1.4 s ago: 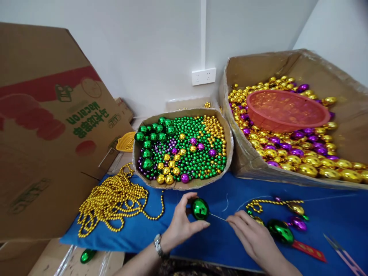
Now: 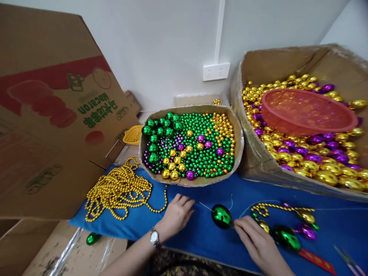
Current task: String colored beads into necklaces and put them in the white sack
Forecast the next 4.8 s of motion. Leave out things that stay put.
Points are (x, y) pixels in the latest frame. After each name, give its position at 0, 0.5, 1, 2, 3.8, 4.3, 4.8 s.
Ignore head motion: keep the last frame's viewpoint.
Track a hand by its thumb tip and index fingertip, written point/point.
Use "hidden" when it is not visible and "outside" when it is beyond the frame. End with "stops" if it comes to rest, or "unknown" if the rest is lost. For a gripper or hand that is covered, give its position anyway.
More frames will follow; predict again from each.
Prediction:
partly strung bead necklace: (285, 228) (285, 228) (285, 228) (285, 228) (194, 191) (191, 191) (200, 190)
large green bead: (221, 216) (218, 219) (218, 217) (239, 217) (184, 223) stops
small gold bead: hidden (192, 206) (193, 203) hidden (200, 217) stops
left hand: (192, 208)/(196, 204) (192, 201)/(194, 203) (192, 197)/(195, 197) (228, 204)/(230, 206) (179, 205)/(190, 199) (207, 212)/(212, 204) (196, 181)/(197, 174)
right hand: (238, 227)/(232, 226) (235, 229)/(229, 228) (236, 229)/(228, 226) (231, 215)/(223, 214) unknown

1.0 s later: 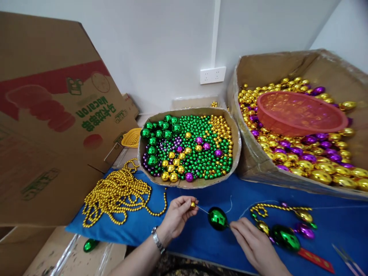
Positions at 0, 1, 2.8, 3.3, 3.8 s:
partly strung bead necklace: (284, 228) (284, 228) (193, 193) (190, 193) (199, 192)
large green bead: (217, 219) (238, 218) (184, 225) stops
small gold bead: (193, 205) hidden (200, 219) stops
left hand: (192, 199)/(194, 199) (227, 204)/(229, 207) (179, 208)/(190, 201) (206, 214)/(212, 206) (195, 183)/(196, 176)
right hand: (236, 230)/(228, 228) (230, 215)/(222, 215) unknown

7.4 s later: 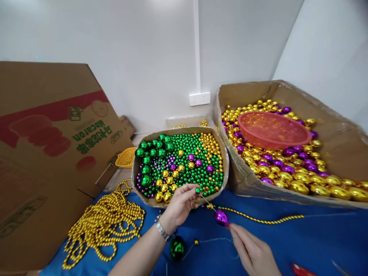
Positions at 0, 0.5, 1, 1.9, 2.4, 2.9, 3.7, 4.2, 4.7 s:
long beading needle: (213, 209) (213, 208) (210, 207) (206, 205) hidden hidden hidden hidden hidden
purple oval bead: (221, 218) (221, 219) (222, 216) (218, 219) (219, 220) (221, 223) stops
small green bead: (198, 191) (197, 192) (214, 205) (209, 209) (210, 211) (213, 213) (213, 216) (214, 214) (215, 213)
gold oval bead: (181, 169) (181, 169) (185, 174) (195, 188) (202, 202) (201, 202) (202, 204) (205, 203) (207, 202)
left hand: (197, 189)/(199, 187) (195, 189)/(198, 190) (187, 173)/(189, 165) (195, 186)/(195, 183) (205, 205)/(203, 194) (205, 205)/(201, 195) (207, 209)/(202, 198) (171, 164)/(172, 162) (182, 174)/(185, 173)
right hand: (236, 233)/(228, 225) (236, 234)/(226, 225) (236, 233)/(228, 224) (231, 235)/(222, 226) (230, 233)/(224, 224) (232, 235)/(226, 229) (227, 233)/(223, 226) unknown

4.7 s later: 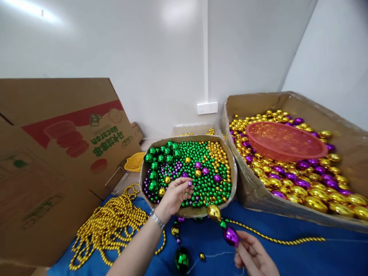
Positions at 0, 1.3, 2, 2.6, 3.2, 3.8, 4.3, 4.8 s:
long beading needle: hidden hidden hidden hidden hidden (217, 228) (216, 230) (221, 238)
purple oval bead: (231, 237) (230, 240) (232, 243) (227, 244) (221, 246) stops
small green bead: (223, 225) (221, 228) (223, 232) (219, 243) (214, 257) stops
gold oval bead: (214, 212) (210, 217) (213, 220) (227, 253) (225, 267) stops
small purple bead: (190, 184) (199, 200) (205, 211) (217, 235) (234, 270) stops
large green bead: hidden hidden (154, 186) (154, 186) (155, 184) (191, 203) (196, 210) (206, 220)
left hand: (190, 181)/(192, 180) (199, 199)/(199, 196) (210, 214)/(207, 209) (216, 227)/(218, 229) (158, 187)/(158, 177) (189, 199)/(194, 191) (201, 217)/(197, 197) (213, 233)/(207, 207)
right hand: (240, 243)/(237, 234) (240, 246)/(236, 239) (241, 251)/(239, 241) (231, 253)/(226, 238) unknown

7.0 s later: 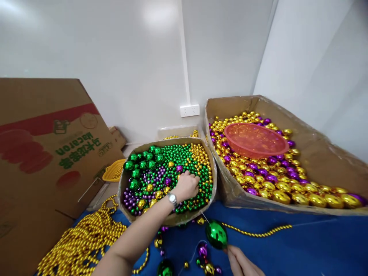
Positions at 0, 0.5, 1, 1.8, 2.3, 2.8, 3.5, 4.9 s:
long beading needle: hidden hidden (206, 216) (205, 216) (206, 221) (208, 224) (211, 229) (208, 232)
large green bead: hidden hidden (217, 232) (216, 231) (217, 234) (223, 256) (222, 269) (222, 269)
small gold bead: hidden hidden hidden (197, 204) (199, 212) hidden hidden hidden
purple oval bead: (196, 183) (196, 183) (196, 183) (196, 183) (196, 183) (196, 183) (188, 202) (190, 208)
left hand: (198, 186)/(198, 186) (198, 190)/(202, 188) (201, 191)/(205, 187) (195, 201)/(199, 199) (199, 210)/(204, 208) (210, 234)/(211, 237) (189, 199)/(193, 196) (192, 210)/(195, 199)

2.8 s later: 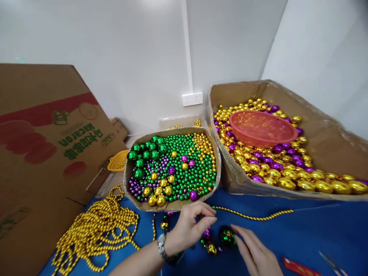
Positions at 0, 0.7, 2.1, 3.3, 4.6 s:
long beading needle: (212, 209) (215, 213) (212, 216) (211, 221) (211, 206)
large green bead: (227, 237) (227, 248) stops
purple oval bead: (194, 195) (193, 189) (197, 193) (192, 205) (221, 220)
left hand: (216, 218)/(216, 220) (193, 186)/(197, 184) (198, 196)/(200, 186) (198, 215)/(200, 196) (194, 184)/(197, 183)
right hand: (236, 241)/(229, 229) (230, 240)/(222, 235) (230, 240)/(222, 237) (232, 242)/(222, 236) (232, 236)/(225, 233)

